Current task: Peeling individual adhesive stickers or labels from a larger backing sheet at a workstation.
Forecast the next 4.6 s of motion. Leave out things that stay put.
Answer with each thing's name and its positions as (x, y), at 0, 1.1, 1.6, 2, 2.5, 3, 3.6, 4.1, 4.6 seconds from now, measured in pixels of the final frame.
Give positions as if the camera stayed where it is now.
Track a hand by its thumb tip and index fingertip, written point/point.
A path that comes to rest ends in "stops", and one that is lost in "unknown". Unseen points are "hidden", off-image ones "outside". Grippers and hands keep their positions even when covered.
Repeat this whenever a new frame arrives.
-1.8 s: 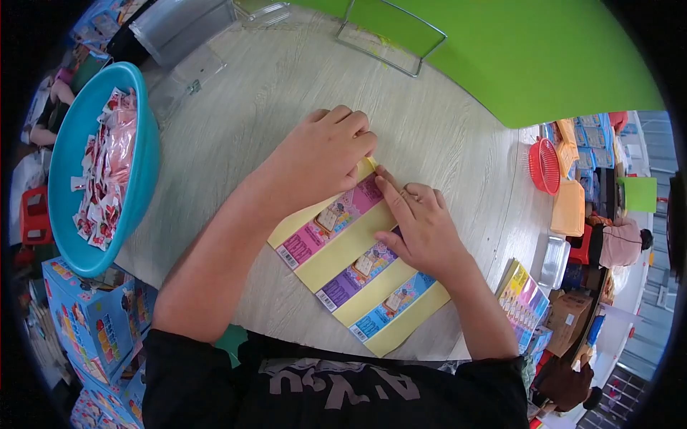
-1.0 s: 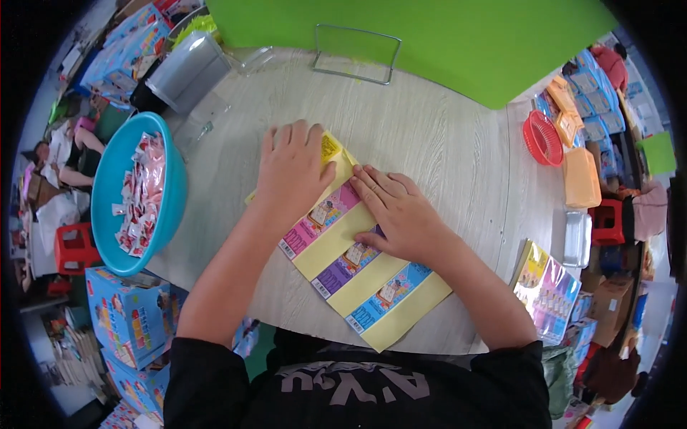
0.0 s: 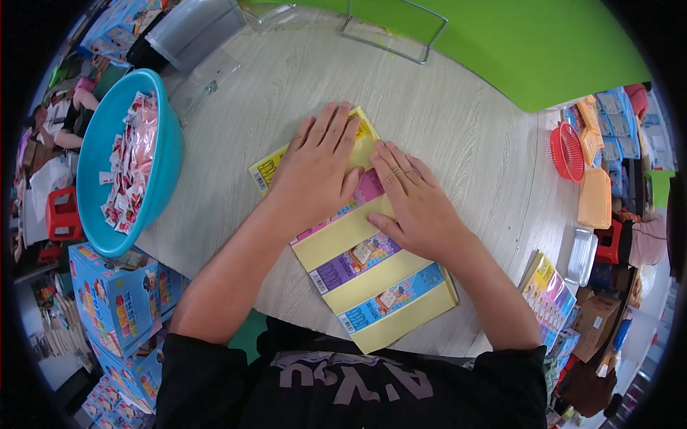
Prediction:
yellow backing sheet with colorful labels: (348, 234) (352, 232) (349, 230) (348, 234) (350, 235) (353, 233) (360, 237) (366, 242) (371, 254)
left hand: (352, 167)/(352, 118) (357, 168)/(364, 132) (352, 173)/(360, 123) (356, 172)/(360, 127) (358, 170)/(358, 122) (357, 166)/(355, 119) (350, 151)/(352, 107) (347, 149)/(350, 105) (339, 163)/(341, 109)
right hand: (374, 215)/(378, 157) (374, 216)/(375, 161) (373, 219)/(373, 165) (357, 205)/(368, 140) (364, 198)/(377, 139) (393, 251)/(410, 199) (425, 312)/(450, 273) (433, 335)/(456, 303) (454, 305)/(462, 286)

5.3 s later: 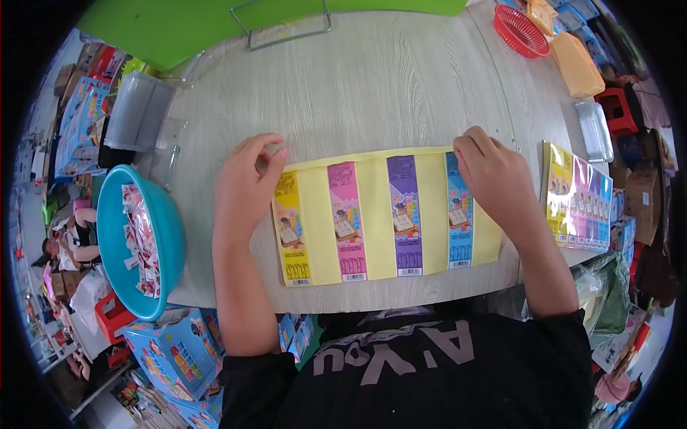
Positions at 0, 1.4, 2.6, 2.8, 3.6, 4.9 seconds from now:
yellow backing sheet with colorful labels: (381, 217) (392, 202) (396, 177) (457, 205) (294, 81) (468, 141)
left hand: (283, 156)/(278, 143) (326, 200)/(328, 180) (286, 60)/(302, 43) outside outside outside
right hand: (466, 158)/(468, 153) (442, 119)/(444, 113) (453, 44)/(455, 12) (499, 46)/(539, 25) outside outside

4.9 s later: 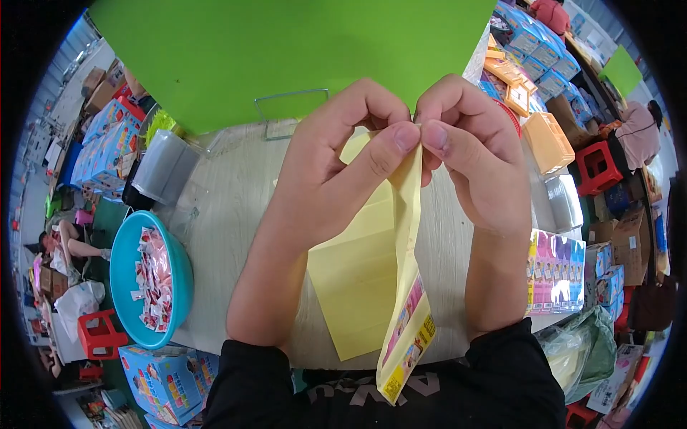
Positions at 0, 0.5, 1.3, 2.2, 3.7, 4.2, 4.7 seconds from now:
yellow backing sheet with colorful labels: (389, 257) (389, 256) (392, 260) (387, 259) (317, 190) (402, 210) (397, 205)
left hand: (413, 133)/(405, 138) (405, 133)/(404, 138) (406, 139)/(404, 145) (408, 136)/(408, 149) (222, 86)/(217, 86) (402, 161)/(387, 162) (380, 151)/(373, 153)
right hand: (428, 127)/(421, 125) (423, 129)/(415, 130) (428, 149)/(419, 138) (430, 133)/(414, 133) (403, 159)/(382, 156) (421, 184)/(425, 155) (418, 157)/(426, 142)

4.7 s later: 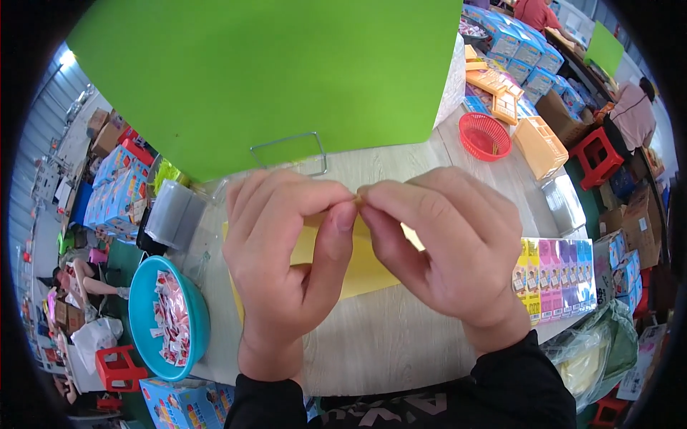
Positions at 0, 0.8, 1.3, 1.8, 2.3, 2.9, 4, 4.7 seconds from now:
yellow backing sheet with colorful labels: (363, 249) (369, 267) (361, 255) (362, 253) (371, 272) (376, 282) (369, 280) (346, 227)
left hand: (344, 202)/(337, 205) (388, 250)/(326, 232) (389, 271)/(344, 252) (369, 290)/(353, 265) (391, 275)/(342, 255) (376, 270)/(345, 256) (376, 243)/(345, 228) (323, 179)/(313, 171)
right hand: (382, 201)/(380, 191) (387, 251)/(380, 228) (390, 283)/(393, 268) (380, 300)/(384, 281) (388, 291)/(392, 260) (381, 283)/(390, 261) (384, 275)/(389, 252) (440, 189)/(438, 181)

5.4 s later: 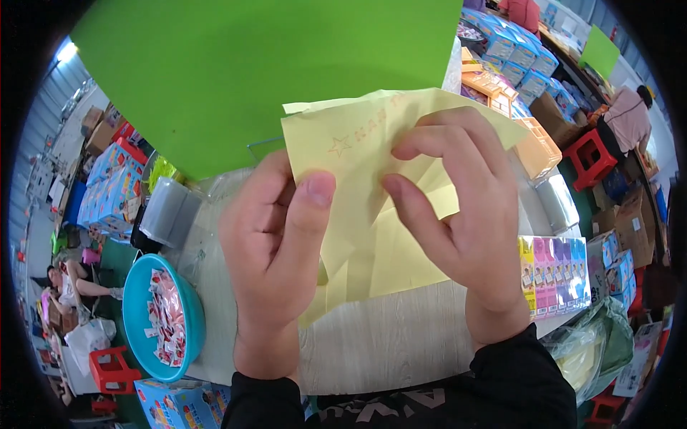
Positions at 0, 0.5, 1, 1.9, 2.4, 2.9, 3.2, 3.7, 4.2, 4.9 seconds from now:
yellow backing sheet with colorful labels: (370, 193) (393, 245) (406, 240) (391, 249) (348, 230) (345, 246) (315, 230) (344, 284) (346, 265) (366, 248)
left hand: (318, 176)/(327, 148) (345, 197)/(348, 154) (381, 215)/(367, 171) (379, 208)/(356, 168) (274, 155)/(276, 135) (294, 256)/(297, 243) (221, 197)/(230, 186) (311, 252)/(312, 244) (359, 261)/(322, 238) (400, 268)/(366, 248)
right hand: (404, 175)/(414, 153) (394, 180)/(401, 164) (394, 201)/(393, 180) (375, 207)/(387, 196) (379, 188)/(387, 165) (368, 219)/(366, 181) (334, 273)/(341, 246) (358, 274)/(353, 250) (371, 262)/(374, 254) (388, 255)/(399, 251)

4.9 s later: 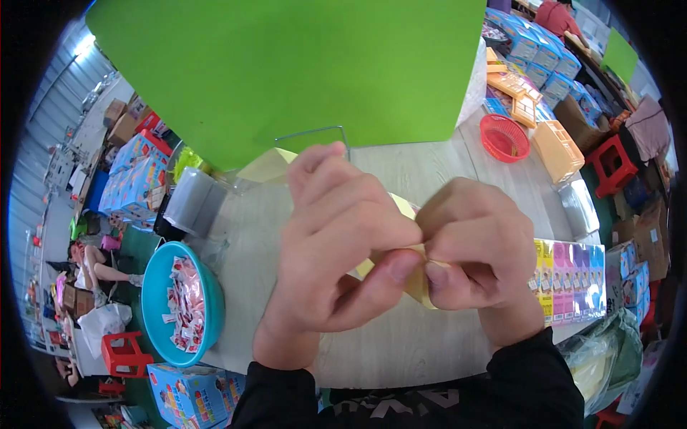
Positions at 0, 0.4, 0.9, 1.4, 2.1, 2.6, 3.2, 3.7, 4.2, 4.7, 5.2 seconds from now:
yellow backing sheet with colorful labels: (392, 241) (399, 240) (401, 230) (399, 228) (393, 235) (385, 232) (375, 240) (359, 237) (328, 272) (373, 316) (371, 297)
left hand: (424, 261)/(391, 241) (403, 234)/(392, 233) (402, 236)/(394, 236) (396, 219)/(386, 224) (385, 201)/(378, 208) (373, 194)/(364, 187) (397, 197)/(363, 192) (397, 196)/(364, 196) (391, 236)/(341, 213) (360, 214)/(347, 219) (355, 175)/(354, 188)
right hand: (413, 249)/(424, 245) (409, 253)/(420, 238) (411, 263)/(422, 246) (408, 253)/(418, 237) (397, 244)/(409, 233) (406, 261)/(409, 236) (397, 256)/(404, 248) (394, 259)/(395, 249) (369, 287)/(374, 274) (377, 312)/(386, 300) (382, 274)/(393, 263)

